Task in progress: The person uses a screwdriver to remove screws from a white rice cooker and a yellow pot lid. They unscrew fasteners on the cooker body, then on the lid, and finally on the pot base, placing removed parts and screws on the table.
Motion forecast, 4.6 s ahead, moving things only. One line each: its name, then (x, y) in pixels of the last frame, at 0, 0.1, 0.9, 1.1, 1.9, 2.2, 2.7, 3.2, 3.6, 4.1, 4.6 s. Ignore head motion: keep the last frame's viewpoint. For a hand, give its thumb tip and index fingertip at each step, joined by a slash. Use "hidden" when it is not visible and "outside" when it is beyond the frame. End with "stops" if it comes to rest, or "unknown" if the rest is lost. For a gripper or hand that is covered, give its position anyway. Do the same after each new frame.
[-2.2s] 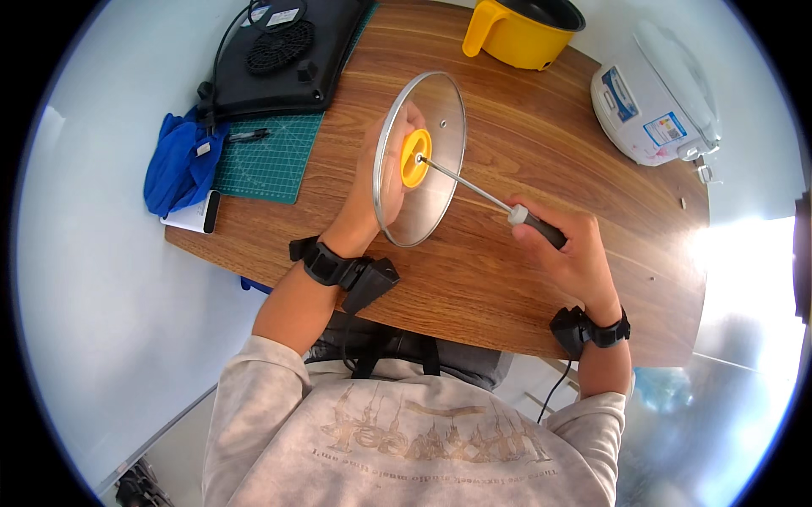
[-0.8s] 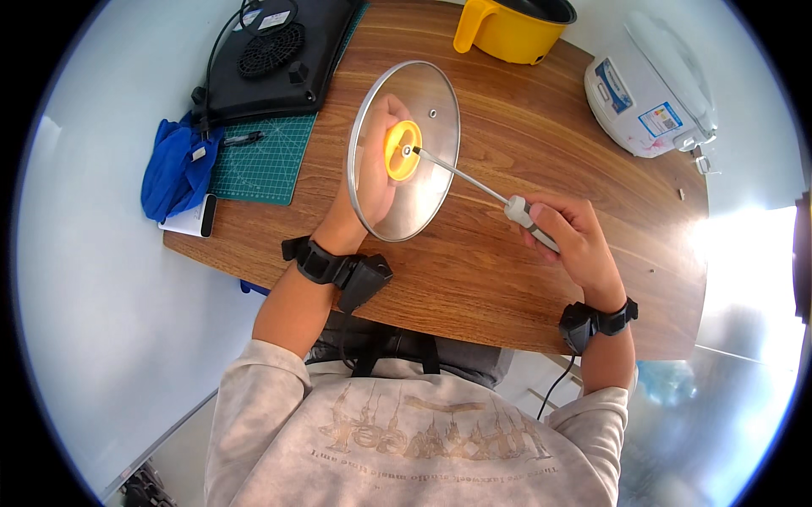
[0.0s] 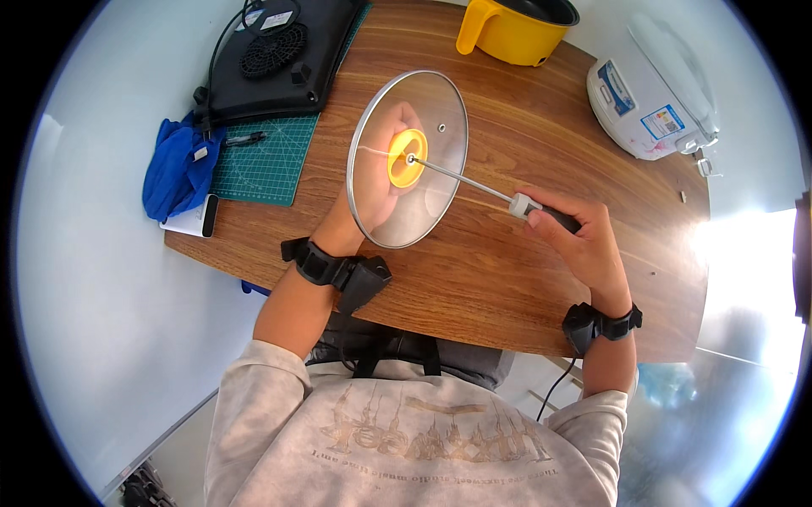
right hand: (529, 217)/(520, 190) (530, 219)/(522, 189) (537, 214)/(534, 185) (542, 209)/(535, 189) (532, 214)/(526, 196) (531, 215)/(526, 193) (532, 216)/(527, 194) (533, 218)/(532, 187) (544, 217)/(536, 193) (539, 210)/(525, 202) (536, 202)/(514, 207)

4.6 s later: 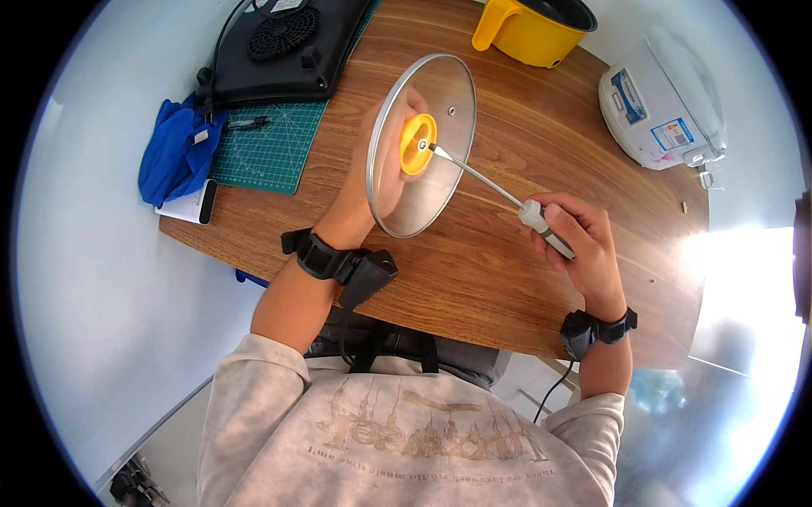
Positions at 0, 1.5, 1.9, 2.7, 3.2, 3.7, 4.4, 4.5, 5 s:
screwdriver with grey and black handle: (527, 210) (515, 217) (516, 213) (538, 204) (540, 196) (550, 198) (530, 213) (530, 213) (523, 223)
glass pot lid with metal rim: (421, 146) (427, 138) (431, 143) (427, 161) (438, 166) (422, 146) (430, 147) (429, 147) (442, 146)
yellow lid knob: (417, 144) (419, 138) (418, 141) (423, 158) (435, 163) (422, 149) (425, 146) stops
small metal screw: (422, 146) (424, 138) (424, 141) (429, 159) (439, 167) (426, 147) (433, 148) stops
left hand: (412, 104)/(419, 122) (397, 101)/(405, 103) (403, 101)/(414, 111) (419, 117)/(422, 137) (433, 122)/(438, 143) (420, 139)/(426, 108) (421, 102)/(443, 107) (423, 105)/(442, 107) (419, 109)/(428, 120)
right hand: (548, 205)/(524, 208) (537, 210)/(514, 224) (534, 209)/(514, 220) (544, 219)/(546, 193) (566, 219)/(552, 194) (554, 215)/(550, 186) (538, 221)/(529, 199) (538, 220)/(528, 200) (536, 222)/(513, 213)

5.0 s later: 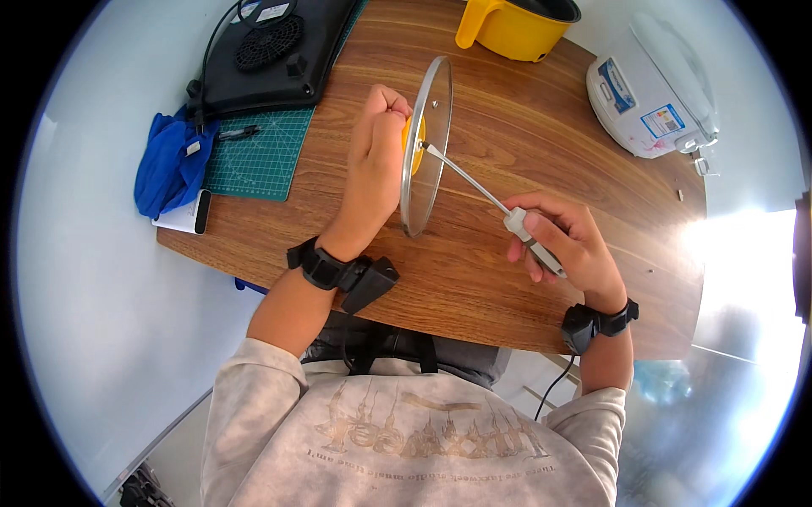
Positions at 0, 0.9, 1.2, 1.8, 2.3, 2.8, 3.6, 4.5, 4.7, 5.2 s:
screwdriver with grey and black handle: (513, 218) (537, 187) (523, 204) (510, 219) (504, 224) (503, 228) (510, 197) (513, 218) stops
glass pot lid with metal rim: (426, 146) (424, 160) (416, 151) (412, 146) (416, 145) (426, 147) (415, 158) (409, 147) stops
yellow lid knob: (414, 144) (424, 159) (415, 149) (408, 146) (409, 144) (407, 138) (410, 157) (405, 150) stops
small metal screw: (420, 144) (428, 162) (420, 150) (415, 146) (416, 145) (415, 150) (415, 157) (413, 147) stops
left hand: (401, 110)/(411, 121) (417, 116)/(425, 137) (404, 114)/(421, 119) (408, 120)/(414, 125) (390, 109)/(405, 119) (389, 115)/(403, 123) (403, 119)/(409, 135) (384, 113)/(402, 100) (399, 134)/(411, 111) (397, 109)/(415, 120)
right hand: (525, 216)/(502, 209) (547, 203)/(537, 173) (528, 216)/(520, 186) (519, 219)/(500, 212) (517, 220)/(494, 217) (515, 222)/(491, 225) (532, 224)/(514, 194) (520, 224)/(504, 206) stops

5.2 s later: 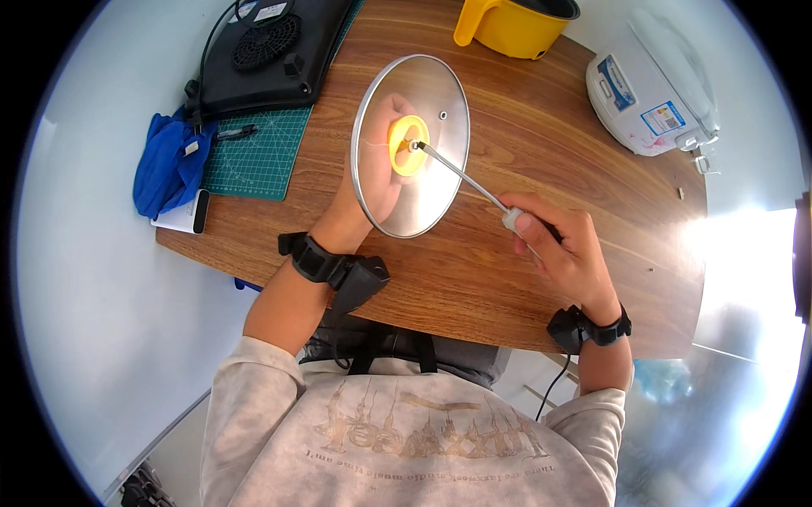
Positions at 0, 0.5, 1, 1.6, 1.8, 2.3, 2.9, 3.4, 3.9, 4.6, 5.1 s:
screwdriver with grey and black handle: (510, 215) (513, 215) (513, 189) (537, 179) (514, 177) (465, 145) (457, 142) (458, 143) (471, 143) (464, 144) (463, 147)
glass pot lid with metal rim: (411, 146) (420, 154) (422, 160) (427, 156) (430, 160) (435, 155) (444, 164) (444, 160) (453, 162) (455, 169) (460, 170)
yellow lid knob: (409, 146) (413, 153) (418, 156) (422, 159) (430, 159) (429, 154) (432, 153) (428, 145) (435, 154) stops
small metal screw: (414, 146) (418, 153) (423, 160) (428, 157) (434, 159) hidden hidden hidden hidden hidden hidden
left hand: (395, 107)/(413, 117) (407, 116)/(416, 129) (416, 117)/(426, 135) (414, 114)/(439, 121) (420, 125)/(441, 134) (422, 115)/(441, 130) (415, 115)/(442, 122) (395, 92)/(440, 111) (414, 102)/(447, 117) (418, 107)/(451, 120) (420, 112)/(451, 123)
right hand: (517, 221)/(502, 204) (518, 225)/(506, 203) (551, 219)/(520, 186) (528, 191)/(528, 170) (490, 187)/(498, 170) (440, 158)/(455, 157) (450, 160)/(454, 147) (452, 161)/(457, 146) (460, 161)/(464, 147) (450, 174)/(464, 154) (449, 177)/(463, 151)

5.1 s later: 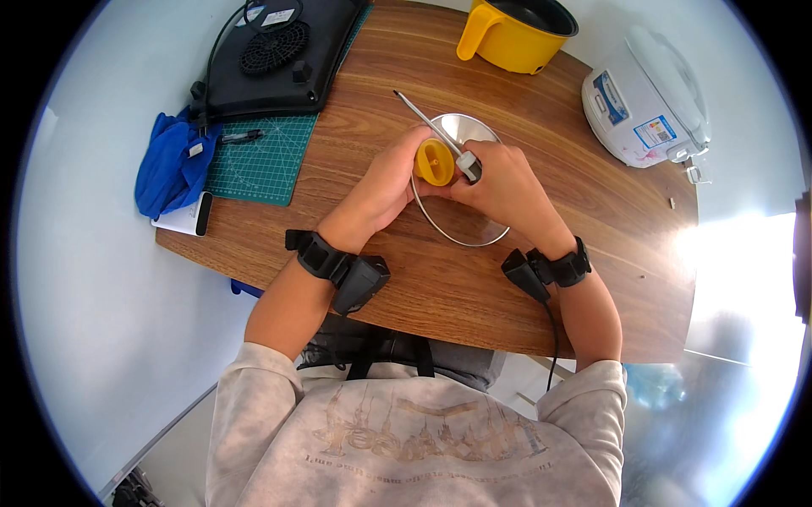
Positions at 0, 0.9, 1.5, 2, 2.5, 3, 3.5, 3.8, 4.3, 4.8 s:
screwdriver with grey and black handle: (463, 158) (466, 163) (474, 165) (481, 159) (482, 156) (487, 144) (494, 148) (496, 159) (520, 141) (571, 127)
glass pot lid with metal rim: (461, 181) (456, 181) (458, 187) (462, 187) (462, 187) (462, 187) (462, 187) (462, 187) (458, 187) (417, 139)
yellow lid knob: (434, 162) (406, 139) (403, 144) (424, 146) (444, 167) (469, 155) (473, 158) (473, 159) (420, 88) (420, 88)
small metal screw: hidden hidden hidden (467, 185) (469, 176) (464, 169) (478, 177) (485, 182) (474, 192) hidden
small white washer: hidden hidden hidden hidden (474, 174) (471, 165) (463, 163) (442, 172) (403, 125) (403, 125)
left hand: (424, 124)/(453, 136) (424, 142)/(416, 136) (417, 143)/(408, 136) (440, 145)/(435, 138) (441, 155)/(439, 140) (466, 175)/(467, 150) (453, 172)/(448, 159) (436, 175)/(432, 163) (412, 149)/(408, 137) (363, 112)/(371, 108)
right hand: (449, 187)/(463, 163) (462, 182)/(467, 173) (466, 186)/(474, 183) (474, 181)/(475, 176) (475, 173)/(473, 165) (470, 165)/(466, 163) (479, 162)/(482, 154) (485, 173)/(484, 158) (508, 155)/(510, 150) (554, 134)/(553, 113)

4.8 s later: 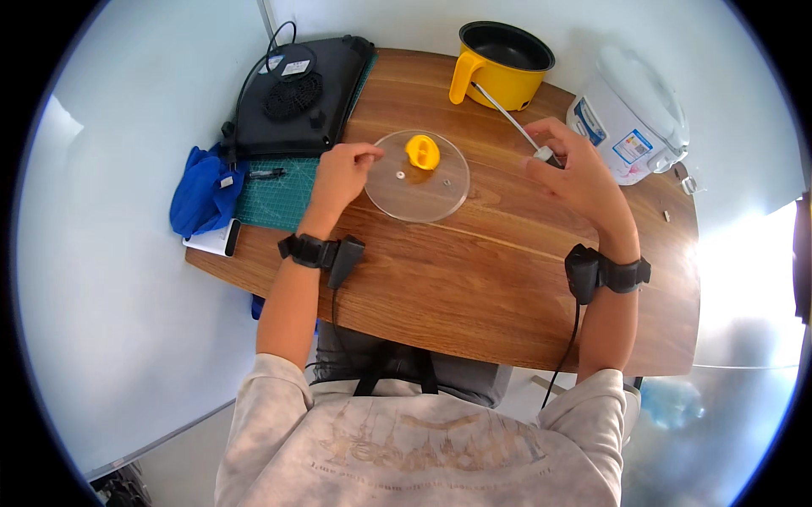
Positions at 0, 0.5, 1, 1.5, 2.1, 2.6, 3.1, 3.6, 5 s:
screwdriver with grey and black handle: (540, 152) (585, 122) (658, 134) (704, 165) (710, 247) (625, 314) (591, 314) (584, 295) (597, 294)
glass pot lid with metal rim: (416, 176) (389, 142) stops
yellow electric pot: (504, 66) (504, 66) (504, 66) (503, 74) (541, 195) (529, 230) (510, 238) (524, 254) (521, 276)
left hand: (370, 154)/(377, 150) (348, 134)/(350, 124) (422, 72)/(412, 63) (460, 83)/(450, 66) (466, 184)/(475, 151) (466, 191)/(487, 159) (470, 191)/(500, 165) (462, 196)/(498, 164) (449, 186)/(480, 201)
right hand: (524, 161)/(526, 142) (584, 140)/(582, 100) (660, 150)/(666, 136) (705, 185)/(709, 166) (706, 270)/(715, 240) (618, 328)/(629, 309) (587, 326)/(596, 309) (575, 309)/(586, 292) (576, 314)/(592, 289)

